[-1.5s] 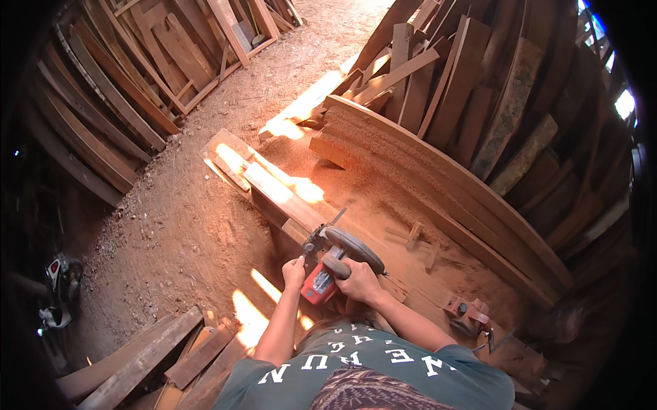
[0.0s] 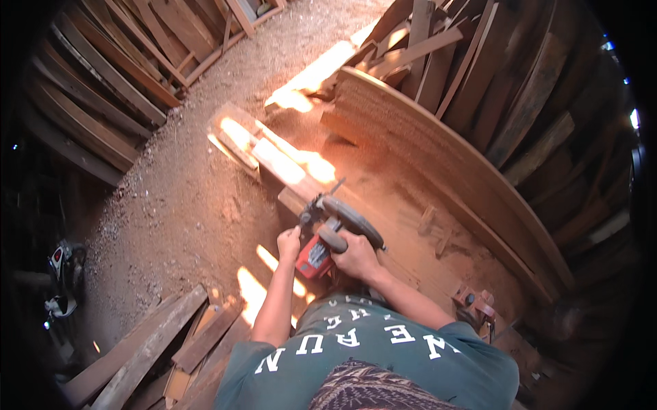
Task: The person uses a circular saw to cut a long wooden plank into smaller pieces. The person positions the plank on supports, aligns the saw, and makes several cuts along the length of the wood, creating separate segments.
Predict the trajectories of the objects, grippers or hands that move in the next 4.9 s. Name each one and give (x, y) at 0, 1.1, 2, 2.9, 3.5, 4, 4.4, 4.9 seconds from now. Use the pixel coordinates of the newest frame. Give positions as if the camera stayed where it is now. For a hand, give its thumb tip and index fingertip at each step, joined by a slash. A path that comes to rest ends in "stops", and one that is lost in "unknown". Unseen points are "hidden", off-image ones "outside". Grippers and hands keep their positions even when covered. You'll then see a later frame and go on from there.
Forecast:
red and gray circular saw: (331, 232) (317, 225) (309, 221) (301, 215) (295, 205) (291, 201) (287, 199) (283, 197)
left hand: (298, 225)/(302, 233) (284, 220)/(290, 227) (279, 216)/(285, 222) (275, 212)/(280, 217) (271, 208)/(275, 211) (267, 204)/(272, 207) (264, 199)/(269, 203) (258, 195)/(264, 201)
right hand: (334, 250)/(334, 239) (317, 244)/(318, 234) (307, 235)/(310, 226) (297, 229)/(300, 219) (289, 220)/(292, 212) (283, 214)/(287, 208) (281, 211)/(283, 202) (275, 211)/(277, 201)

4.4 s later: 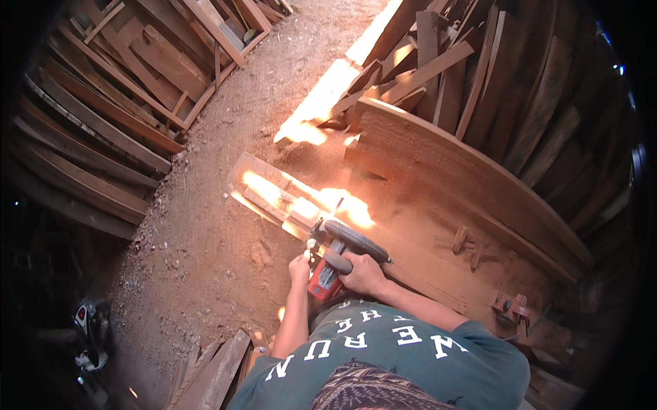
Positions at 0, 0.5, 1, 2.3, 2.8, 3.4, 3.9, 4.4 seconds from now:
red and gray circular saw: (336, 253) (332, 253) (325, 250) (309, 242) (303, 239) (299, 237) (298, 236) (284, 227)
left hand: (307, 252)/(312, 255) (301, 250)/(307, 254) (295, 247)/(302, 253) (277, 241)/(284, 243) (272, 240)/(278, 241) (268, 237)/(274, 239) (264, 237)/(269, 238) (251, 227)/(257, 229)
right hand: (341, 273)/(340, 263) (336, 274)/(334, 263) (329, 272)/(329, 259) (307, 264)/(307, 252) (299, 260)/(300, 250) (295, 257)/(296, 250) (298, 258)/(298, 252) (281, 249)/(282, 240)

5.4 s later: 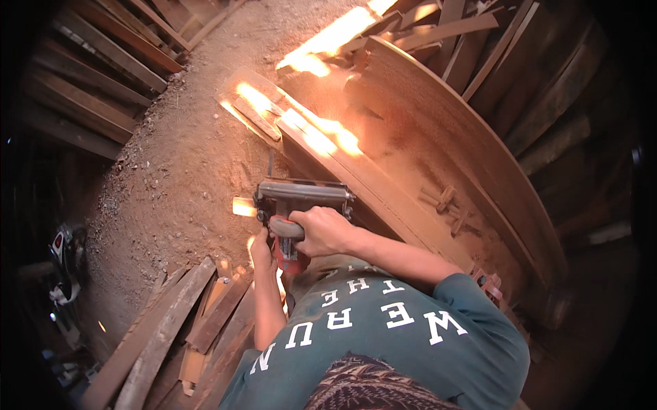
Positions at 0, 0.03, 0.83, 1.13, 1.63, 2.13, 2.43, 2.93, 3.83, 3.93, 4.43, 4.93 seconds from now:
red and gray circular saw: (293, 212) (296, 213) (361, 271) (384, 274) (428, 278) (446, 287) (447, 288) (452, 285) (427, 270) (426, 270) (419, 262) (408, 256)
left hand: (263, 227)/(271, 227) (265, 229)/(273, 229) (324, 267)/(333, 274) (346, 268)/(354, 275) (386, 268)/(391, 273) (409, 280)/(412, 286) (410, 281)/(411, 287) (415, 279)/(416, 284) (390, 260)/(391, 264) (389, 259)/(390, 264) (380, 252)/(382, 255) (369, 244)/(371, 247)
right hand: (303, 243)/(298, 228) (305, 246)/(300, 231) (360, 309)/(364, 295) (388, 311)/(391, 298) (440, 314)/(441, 300) (457, 317)/(457, 303) (460, 316)/(460, 305) (461, 308)/(462, 299) (441, 297)/(442, 291) (439, 298)/(440, 291) (432, 291)/(433, 283) (423, 283)/(423, 276)

